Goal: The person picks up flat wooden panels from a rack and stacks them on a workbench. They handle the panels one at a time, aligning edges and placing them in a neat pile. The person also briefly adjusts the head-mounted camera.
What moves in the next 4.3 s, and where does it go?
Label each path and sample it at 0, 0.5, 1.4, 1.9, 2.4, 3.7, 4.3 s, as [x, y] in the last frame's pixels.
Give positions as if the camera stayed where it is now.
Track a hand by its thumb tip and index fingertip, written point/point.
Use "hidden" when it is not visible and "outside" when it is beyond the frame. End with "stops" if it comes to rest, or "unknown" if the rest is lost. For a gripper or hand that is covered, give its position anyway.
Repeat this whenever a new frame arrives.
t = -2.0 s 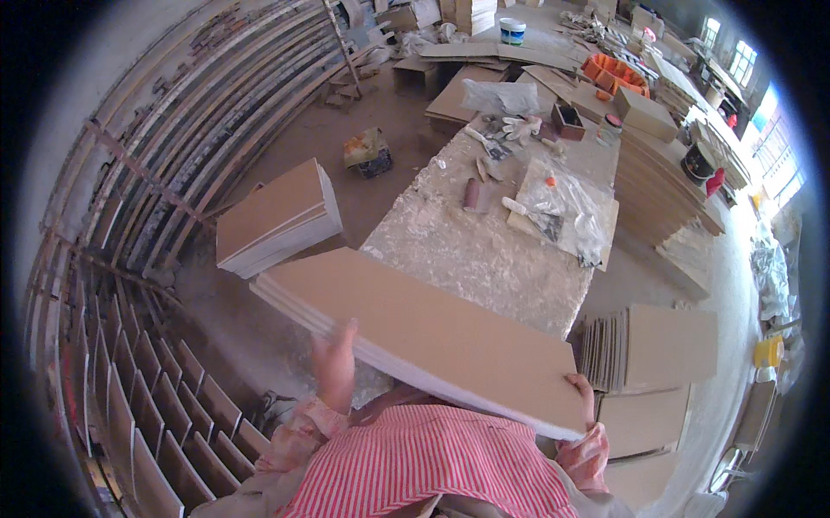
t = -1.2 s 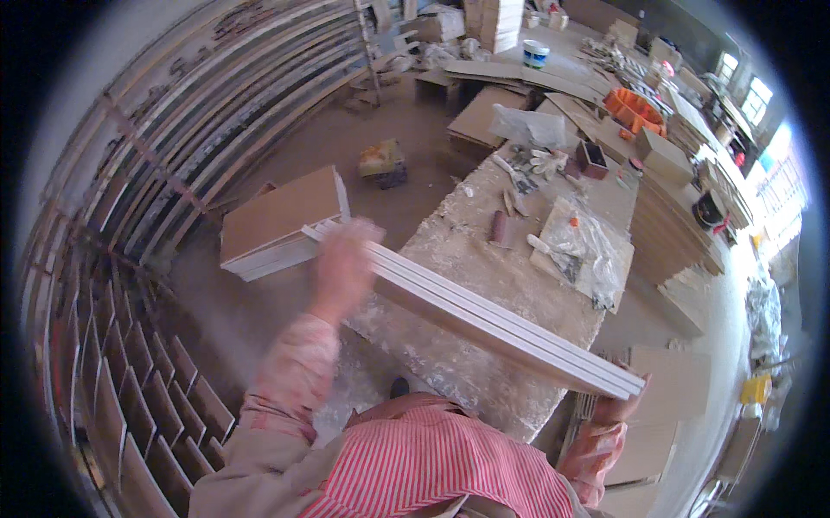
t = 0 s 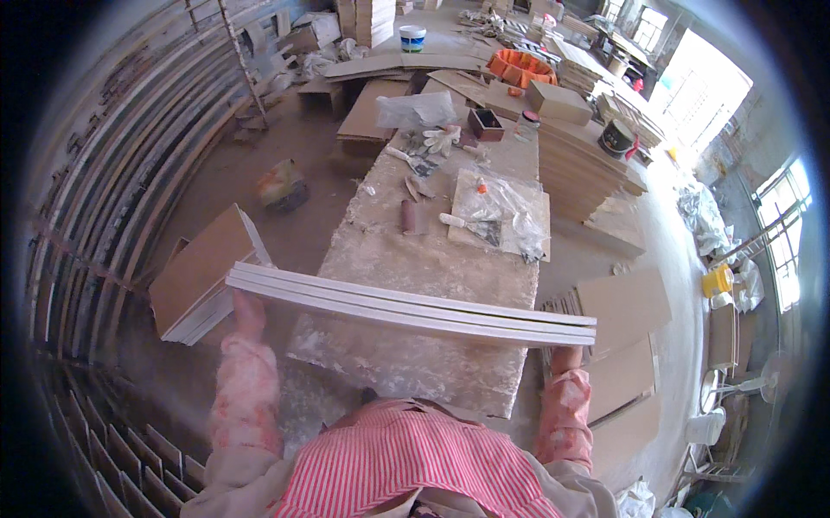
bunch of three brown panels with white edges: [412, 317] [402, 337] [394, 354] [374, 389] [272, 382] stops
left hand: [227, 273]/[249, 257] [282, 264]/[284, 283] [305, 366]/[310, 362] [426, 400]/[427, 401] [320, 462]/[332, 463] unknown
right hand: [575, 323]/[561, 312] [565, 334]/[544, 335] [530, 395]/[525, 397] [434, 402]/[421, 378] [296, 369]/[278, 350] unknown

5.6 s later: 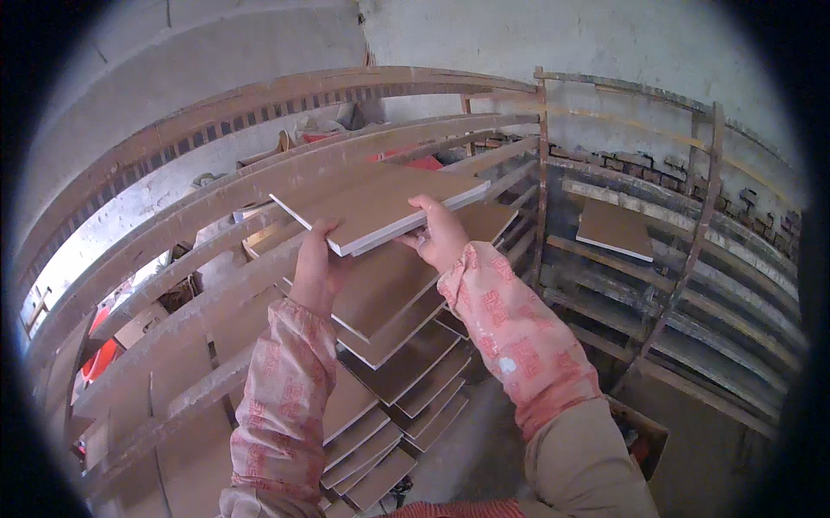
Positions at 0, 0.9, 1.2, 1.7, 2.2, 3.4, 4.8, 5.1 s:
brown wooden panels with white edges: [376, 203] [475, 441] outside hidden hidden hidden hidden hidden
brown wooden panels with white edges: [385, 285] hidden hidden hidden hidden [348, 275] [450, 235] [489, 304]
left hand: [334, 218]/[342, 214] [354, 363]/[380, 339] [423, 491]/[458, 488] outside unknown
right hand: [413, 196]/[410, 198] outside unknown

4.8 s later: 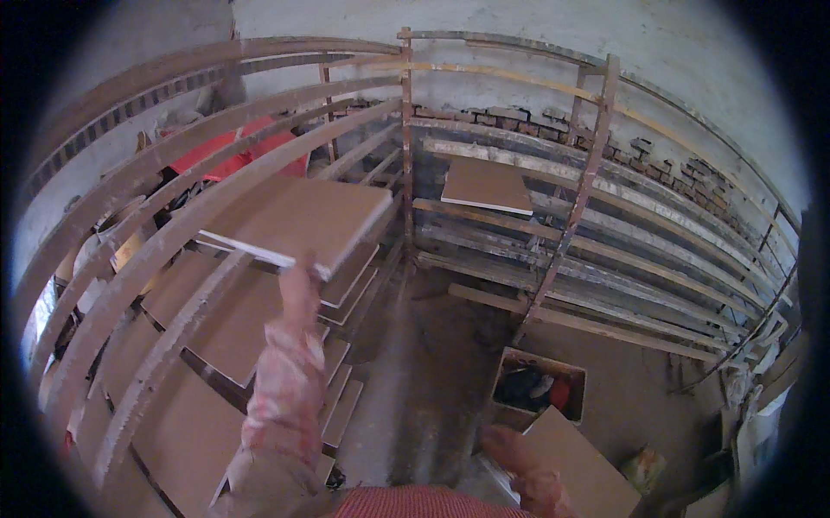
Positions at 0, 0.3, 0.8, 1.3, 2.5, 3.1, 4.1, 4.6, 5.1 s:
brown wooden panels with white edges: [296, 220] [339, 294] [448, 356] outside hidden hidden hidden hidden hidden
brown wooden panels with white edges: [184, 427] [184, 427] [184, 427] [184, 427] [184, 427] [184, 427] [185, 429] [227, 362] [237, 314]
left hand: [309, 255]/[307, 259] [368, 369]/[360, 357] [343, 356]/[350, 344] [423, 426]/[434, 421] outside outside [190, 500]/[177, 490] [224, 430]/[225, 426] [232, 370]/[231, 360]
right hand: [483, 442]/[486, 430] [456, 347]/[435, 333] [556, 461]/[548, 437] outside unknown

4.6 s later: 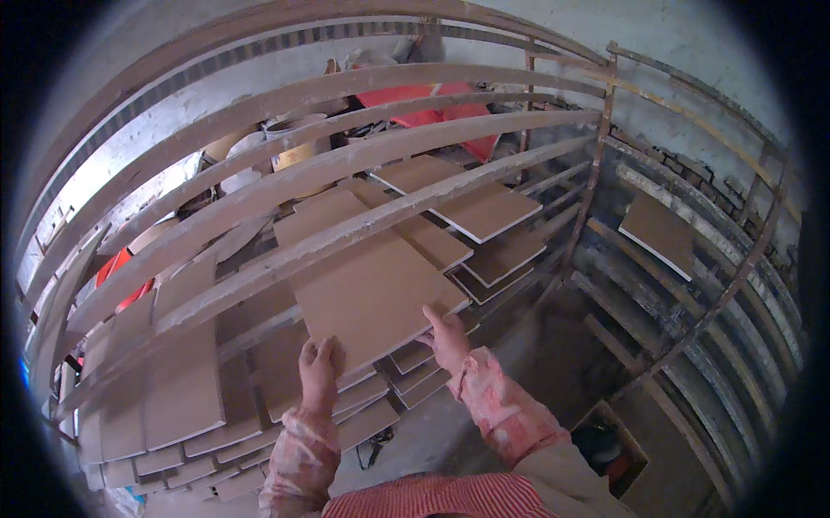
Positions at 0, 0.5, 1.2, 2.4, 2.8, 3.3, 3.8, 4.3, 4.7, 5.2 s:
brown wooden panels with white edges: [363, 285] [393, 247] [485, 205] outside outside hidden hidden hidden hidden hidden
left hand: [326, 341]/[328, 339] [365, 294]/[368, 285] [473, 233]/[476, 241] [557, 457]/[546, 464] outside outside unknown
right hand: [424, 308]/[422, 303] [434, 267]/[433, 261] [495, 231]/[494, 230] outside outside unknown

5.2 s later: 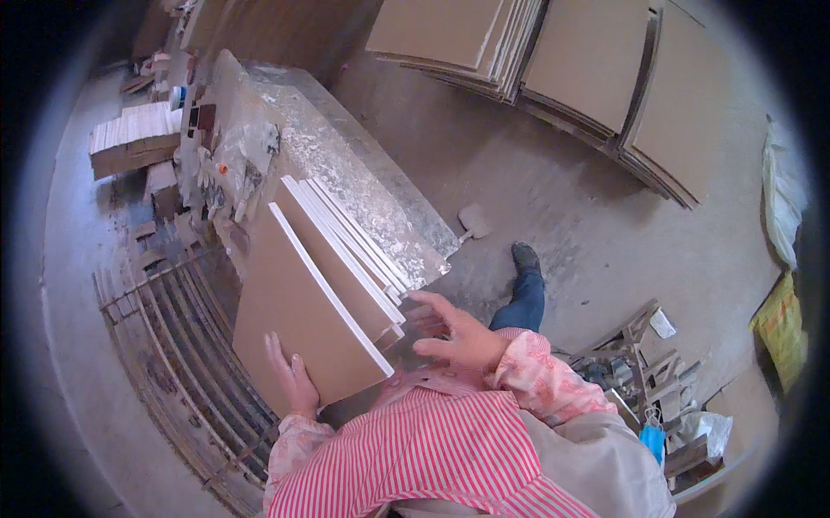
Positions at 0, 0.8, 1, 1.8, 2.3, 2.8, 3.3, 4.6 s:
brown wooden panels with white edges: [305, 317] [291, 324] [289, 332] [311, 345] [308, 361] [316, 378] [325, 371] [314, 351]
left hand: [295, 357]/[274, 336] [311, 365]/[285, 344] [283, 374]/[261, 362] [267, 382]/[271, 370] [278, 391]/[276, 377] [285, 415]/[293, 403] [298, 423]/[308, 411] [280, 424]/[291, 407]
right hand: [417, 344]/[415, 294] [381, 341]/[390, 278] [386, 341]/[391, 289] [461, 330]/[465, 308] [437, 369]/[440, 338] [438, 364]/[439, 342] [437, 353]/[436, 334] [342, 276]/[353, 268]

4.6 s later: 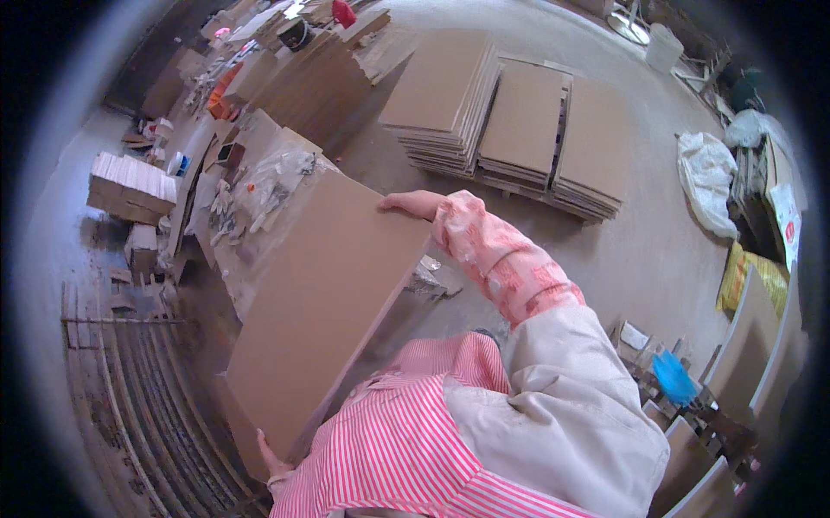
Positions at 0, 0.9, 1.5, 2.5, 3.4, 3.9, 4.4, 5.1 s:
brown wooden panels with white edges: [324, 311] [331, 340] [322, 333] [251, 329] [227, 307] [219, 292] [230, 297] [228, 292]
left hand: [256, 433]/[271, 421] [260, 442]/[275, 430] [263, 425]/[276, 419] [197, 408]/[222, 409] [172, 402]/[180, 373] [166, 376]/[172, 361] [195, 328]/[177, 314] [178, 371]/[170, 359]
right hand: [380, 205]/[380, 218] [420, 260]/[411, 251] [432, 232]/[426, 245] [363, 190]/[393, 172] [340, 118]/[329, 141] [321, 112]/[312, 135] [319, 110]/[311, 135] [319, 106]/[313, 121]

